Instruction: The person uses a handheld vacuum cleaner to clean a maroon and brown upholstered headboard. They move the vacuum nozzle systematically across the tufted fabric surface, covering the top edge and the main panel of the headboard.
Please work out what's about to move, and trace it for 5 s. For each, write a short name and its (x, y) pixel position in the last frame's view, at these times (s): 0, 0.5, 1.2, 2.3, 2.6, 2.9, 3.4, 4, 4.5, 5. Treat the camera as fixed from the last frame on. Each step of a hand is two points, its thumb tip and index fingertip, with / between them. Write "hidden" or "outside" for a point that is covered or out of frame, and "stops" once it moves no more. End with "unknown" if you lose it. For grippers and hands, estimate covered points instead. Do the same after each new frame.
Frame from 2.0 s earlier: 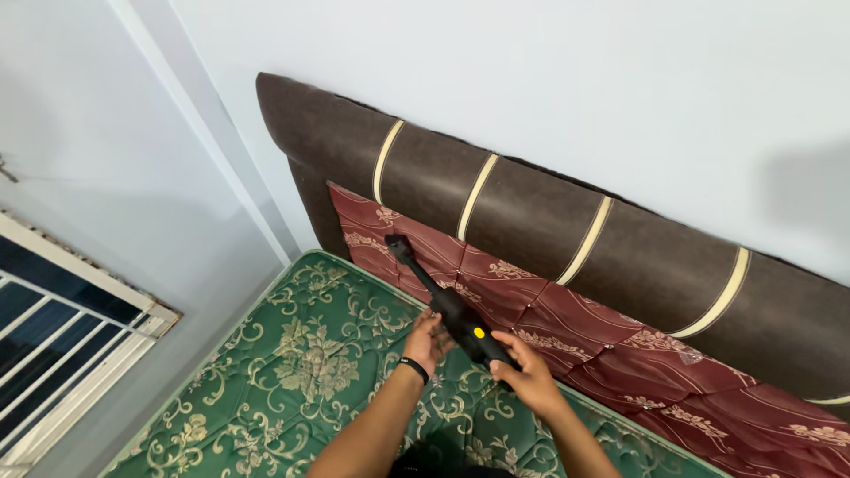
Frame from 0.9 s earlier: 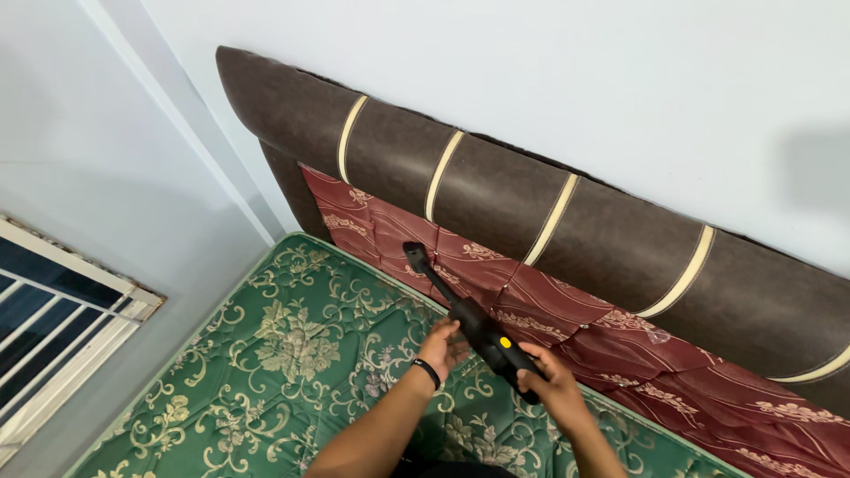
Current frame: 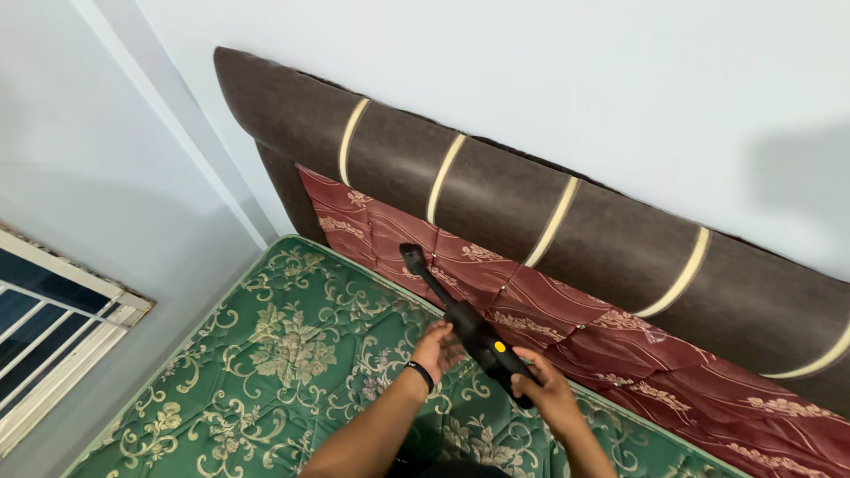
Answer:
black handheld vacuum cleaner: (475, 331) (477, 329) (473, 325) (474, 334) (470, 336) (463, 329) (485, 335) (469, 327) (460, 319) (489, 334)
left hand: (450, 325)/(448, 321) (450, 323)/(450, 318) (442, 319)/(442, 315) (440, 323)/(444, 319) (438, 322)/(441, 320) (432, 320)/(436, 318) (452, 323)/(455, 321) (438, 317)/(440, 315) (426, 310)/(428, 307) (451, 317)/(456, 316)
right hand: (514, 378)/(514, 351) (516, 377)/(515, 349) (514, 376)/(512, 348) (512, 382)/(512, 356) (504, 381)/(504, 356) (500, 376)/(496, 350) (527, 387)/(525, 360) (507, 378)/(506, 348) (500, 372)/(499, 342) (535, 388)/(535, 361)

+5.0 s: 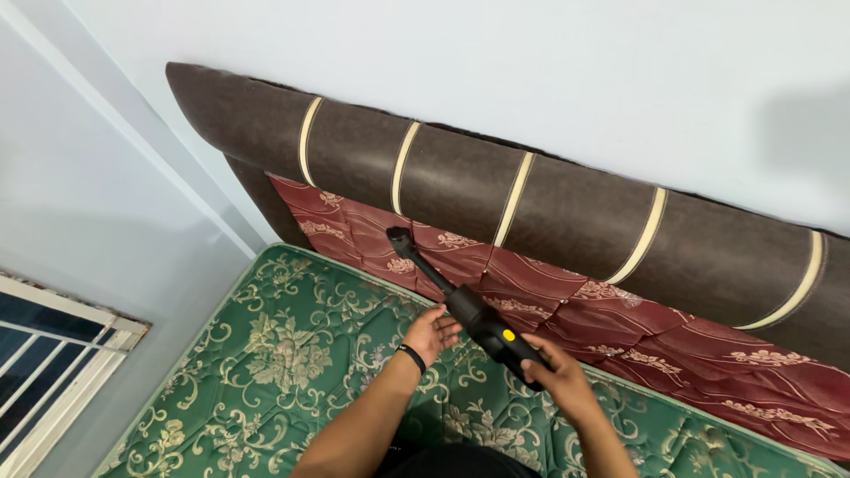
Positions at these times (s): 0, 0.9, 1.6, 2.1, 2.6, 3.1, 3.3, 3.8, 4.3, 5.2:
black handheld vacuum cleaner: (478, 319) (479, 325) (455, 310) (490, 314) (438, 303) (431, 303) (440, 313) (419, 294) (443, 309) (424, 332)
left hand: (441, 307)/(446, 305) (445, 308)/(453, 313) (429, 301)/(429, 300) (456, 299)/(459, 298) (406, 287)/(411, 287) (401, 287)/(404, 285) (412, 297)/(417, 296) (391, 283)/(393, 285) (414, 295)/(423, 293) (403, 322)/(405, 313)
right hand: (526, 365)/(524, 339) (519, 374)/(518, 345) (491, 356)/(490, 329) (542, 358)/(542, 334) (473, 352)/(473, 326) (463, 357)/(463, 338) (469, 364)/(467, 350) (451, 336)/(450, 319) (470, 348)/(472, 334) (445, 388)/(451, 361)

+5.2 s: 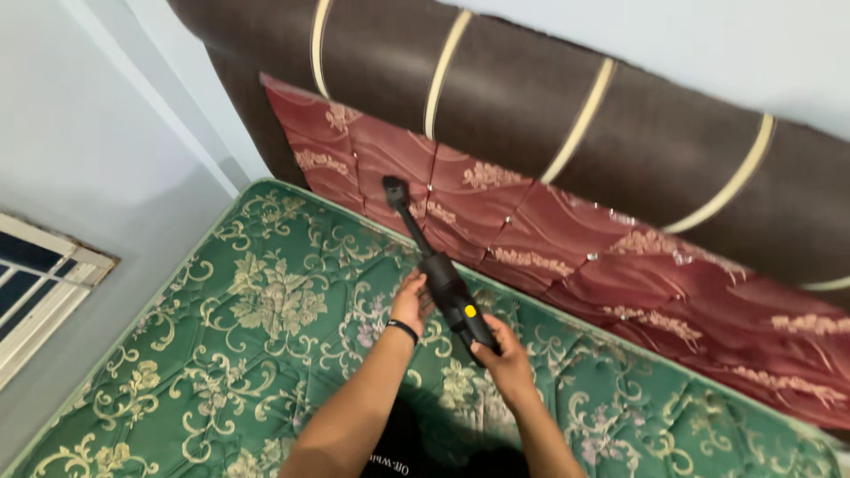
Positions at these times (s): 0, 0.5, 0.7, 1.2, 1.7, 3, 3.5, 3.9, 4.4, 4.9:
black handheld vacuum cleaner: (448, 287) (540, 343) (563, 354) (537, 337) (460, 292) (459, 313) (463, 306) (424, 278) (370, 247) (317, 205)
left hand: (422, 277)/(422, 268) (515, 318)/(514, 304) (542, 329)/(537, 313) (519, 330)/(514, 313) (466, 303)/(453, 286) (461, 319)/(460, 308) (465, 311)/(468, 307) (426, 283)/(430, 281) (370, 254)/(370, 250) (317, 214)/(318, 211)
right hand: (474, 346)/(480, 318) (570, 411)/(580, 382) (596, 426)/(607, 396) (577, 395)/(583, 367) (496, 338)/(501, 315) (483, 366)/(494, 342) (484, 359)/(493, 337) (442, 322)/(452, 301) (393, 294)/(400, 282) (346, 243)/(352, 227)

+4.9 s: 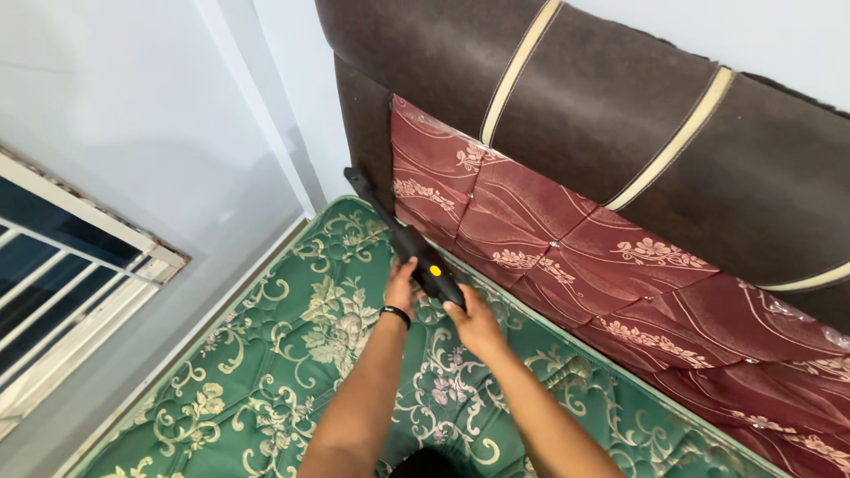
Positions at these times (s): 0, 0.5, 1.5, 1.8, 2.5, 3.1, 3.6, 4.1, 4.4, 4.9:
black handheld vacuum cleaner: (416, 251) (431, 257) (457, 285) (424, 250) (433, 251) (474, 281) (423, 245) (401, 212) (431, 246) (482, 297)
left hand: (412, 259)/(410, 253) (429, 265)/(426, 258) (474, 327)/(433, 292) (446, 293)/(408, 260) (454, 298)/(409, 257) (494, 328)/(448, 280) (446, 294)/(399, 248) (422, 263)/(377, 211) (453, 297)/(406, 240) (509, 360)/(445, 282)
right hand: (447, 303)/(454, 284) (463, 315)/(473, 296) (490, 341)/(493, 321) (457, 302)/(462, 284) (473, 303)/(477, 287) (518, 342)/(520, 323) (467, 295)/(466, 284) (445, 265)/(444, 254) (477, 310)/(475, 294) (565, 386)/(550, 357)

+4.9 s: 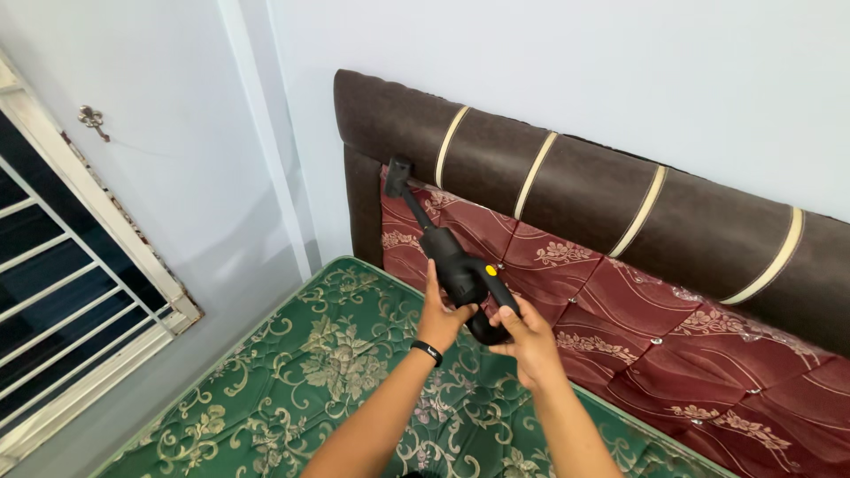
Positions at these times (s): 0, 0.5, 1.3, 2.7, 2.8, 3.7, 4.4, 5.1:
black handheld vacuum cleaner: (452, 263) (446, 239) (434, 181) (426, 153) (422, 150) (439, 120) (418, 91) (467, 120)
left hand: (473, 309)/(428, 261) (469, 282)/(422, 229) (460, 221)/(410, 176) (434, 193)/(399, 151) (430, 185)/(395, 152) (454, 179)/(438, 131) (429, 143)/(416, 94) (480, 180)/(470, 125)
right hand: (505, 307)/(497, 299) (499, 286)/(488, 285) (491, 216)/(479, 212) (473, 179)/(467, 168) (469, 175)/(460, 162) (485, 148)/(484, 136) (465, 112)/(455, 94) (518, 152)/(510, 127)

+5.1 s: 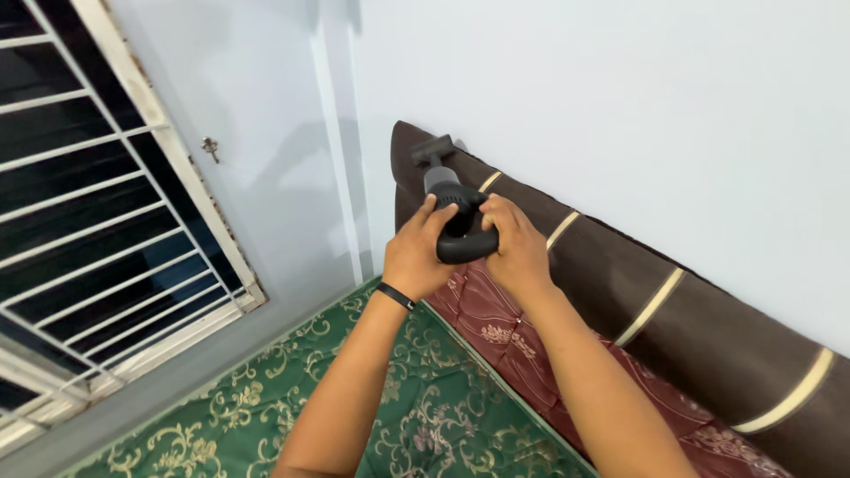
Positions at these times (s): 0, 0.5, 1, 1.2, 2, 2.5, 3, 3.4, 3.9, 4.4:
black handheld vacuum cleaner: (450, 200) (478, 254) (502, 260) (514, 262) (575, 312) (548, 280) (527, 255) (559, 254) (609, 289) (590, 286)
left hand: (458, 257)/(453, 206) (480, 314)/(482, 260) (509, 327)/(506, 269) (516, 318)/(517, 266) (582, 383)/(586, 324) (548, 353)/(556, 292) (505, 249)/(489, 224) (541, 226)/(553, 232) (592, 271)/(569, 253) (574, 263)/(565, 254)
right hand: (498, 238)/(487, 215) (527, 296)/(526, 283) (550, 304)/(556, 292) (562, 303)/(564, 290) (629, 351)/(642, 354) (600, 325)/(610, 318) (596, 307)/(603, 297) (643, 299)/(662, 272) (757, 382)/(744, 344) (714, 360)/(710, 328)

